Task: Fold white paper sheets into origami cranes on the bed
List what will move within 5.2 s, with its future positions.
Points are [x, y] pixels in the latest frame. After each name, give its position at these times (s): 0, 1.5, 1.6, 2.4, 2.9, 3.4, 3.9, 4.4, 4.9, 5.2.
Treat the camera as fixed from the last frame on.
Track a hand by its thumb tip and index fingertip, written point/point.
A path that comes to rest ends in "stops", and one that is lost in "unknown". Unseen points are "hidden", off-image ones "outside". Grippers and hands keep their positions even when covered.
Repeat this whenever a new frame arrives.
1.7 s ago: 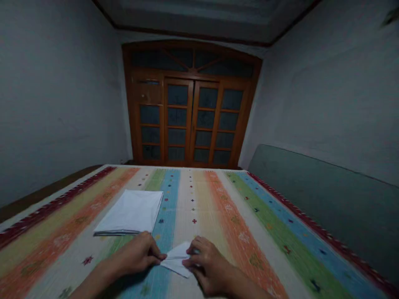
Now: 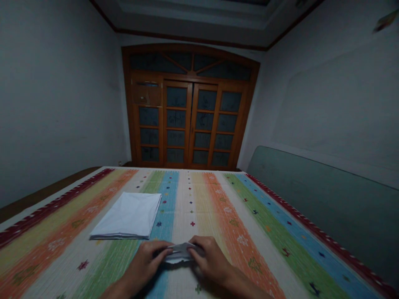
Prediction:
white paper origami crane: [179, 253] [180, 263] [178, 263] [179, 261] [180, 257] stops
left hand: [170, 250]/[176, 253] [171, 256]/[177, 259] [172, 258]/[178, 265] [168, 274]/[177, 268] [171, 263]/[173, 268] [168, 258]/[173, 261] [168, 259]/[172, 267] [161, 255]/[169, 264] [167, 261]/[175, 268] [172, 270]/[178, 274]
right hand: [190, 252]/[186, 253] [190, 261]/[182, 262] [188, 270]/[181, 270] [185, 284]/[184, 281] [189, 268]/[184, 271] [186, 263]/[185, 269] [189, 266]/[184, 264] [190, 270]/[185, 268] [190, 274]/[185, 271] [186, 271]/[184, 269]

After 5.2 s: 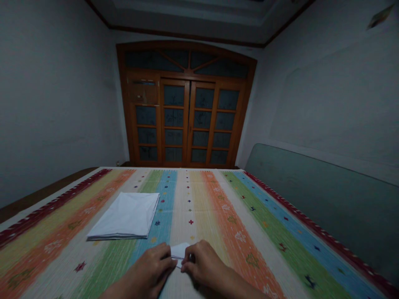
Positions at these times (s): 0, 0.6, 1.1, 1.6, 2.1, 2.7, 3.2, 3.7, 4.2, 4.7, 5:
left hand: [171, 268]/[177, 272] [172, 258]/[182, 249] [173, 257]/[183, 247] [172, 256]/[179, 261] [169, 266]/[181, 261] [163, 267]/[179, 266] unknown
right hand: [185, 269]/[183, 266] [187, 262]/[186, 237] [186, 264]/[184, 244] [186, 262]/[183, 254] [185, 263]/[180, 258] [190, 266]/[180, 253] [190, 266]/[180, 252] [189, 264]/[179, 253] [185, 263]/[182, 256] [186, 260]/[183, 258] [187, 261]/[182, 261]

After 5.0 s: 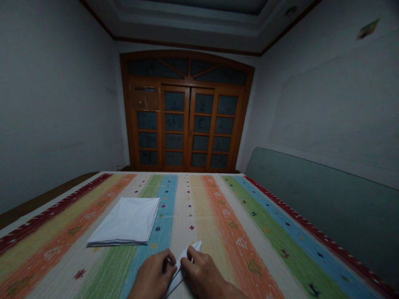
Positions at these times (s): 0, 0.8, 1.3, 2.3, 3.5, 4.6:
white paper origami crane: [180, 267] [180, 256] [181, 255] [182, 255] [181, 255] [181, 251]
left hand: [171, 268]/[174, 268] [175, 258]/[175, 244] [182, 254]/[178, 254] [178, 258]/[181, 260] [180, 252]/[179, 244] [184, 250]/[173, 249]
right hand: [188, 268]/[183, 268] [189, 264]/[185, 246] [185, 257]/[184, 249] [189, 257]/[185, 257] [181, 255]/[183, 249] [180, 251]/[188, 248]

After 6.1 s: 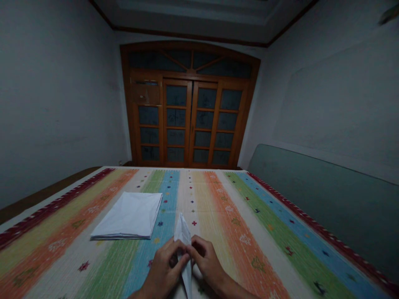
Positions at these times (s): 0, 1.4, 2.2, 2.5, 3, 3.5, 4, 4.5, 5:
white paper origami crane: [185, 249] [185, 247] [185, 247] [187, 248] [187, 249] [187, 248] [185, 247] [187, 236] [188, 232]
left hand: [190, 252]/[188, 259] [185, 243]/[183, 243] [183, 242]/[179, 235] [184, 246]/[187, 244] [183, 251]/[186, 240] [188, 247]/[187, 248] [186, 244]/[182, 234] [184, 240]/[183, 241] [186, 243]/[181, 244]
right hand: [185, 246]/[188, 257] [186, 243]/[185, 251] [186, 242]/[187, 248] [190, 240]/[191, 231] [191, 247]/[187, 241] [187, 245]/[188, 249] [187, 246]/[192, 234] [186, 239]/[186, 244] [186, 243]/[189, 252]

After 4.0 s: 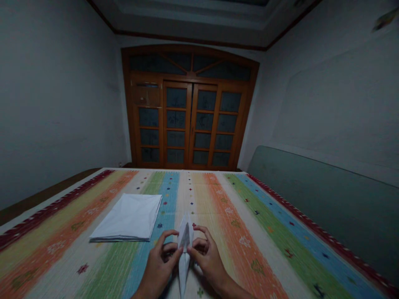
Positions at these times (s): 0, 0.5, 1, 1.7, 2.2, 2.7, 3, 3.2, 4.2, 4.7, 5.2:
white paper origami crane: [185, 249] [186, 238] [188, 235] [188, 242] [188, 246] [184, 253] stops
left hand: [185, 247]/[181, 236] [184, 242]/[182, 243] [185, 245]/[181, 246] [181, 253]/[179, 235] [183, 254]/[182, 251] [178, 245]/[182, 231] [177, 250]/[181, 236] [175, 253]/[182, 245] [171, 250]/[178, 250] [177, 248]/[178, 255] [177, 247]/[180, 249]
right hand: [186, 248]/[191, 236] [185, 241]/[186, 246] [185, 245]/[188, 254] [186, 250]/[187, 252] [181, 262]/[183, 254] [184, 271]/[182, 261] [184, 272]/[180, 259] [184, 271]/[180, 260] [184, 271]/[183, 265] [184, 266]/[183, 257] [184, 270]/[182, 261]

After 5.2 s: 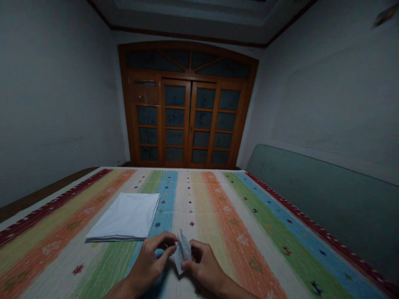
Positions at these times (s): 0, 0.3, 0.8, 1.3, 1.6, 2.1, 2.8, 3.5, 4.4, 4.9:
left hand: [175, 246]/[178, 247] [178, 248]/[175, 239] [184, 250]/[180, 257] [184, 262]/[184, 264] [184, 262]/[183, 265] [185, 259]/[183, 260] [183, 262]/[188, 248] [184, 260]/[182, 245] [182, 265]/[179, 243] [179, 263]/[179, 244]
right hand: [181, 268]/[180, 260] [179, 266]/[181, 263] [185, 256]/[182, 241] [194, 250]/[186, 245] [196, 248]/[189, 253] [193, 245]/[190, 251] [187, 246]/[188, 249] [191, 239]/[185, 243] [192, 254]/[189, 257] [188, 258]/[189, 264]

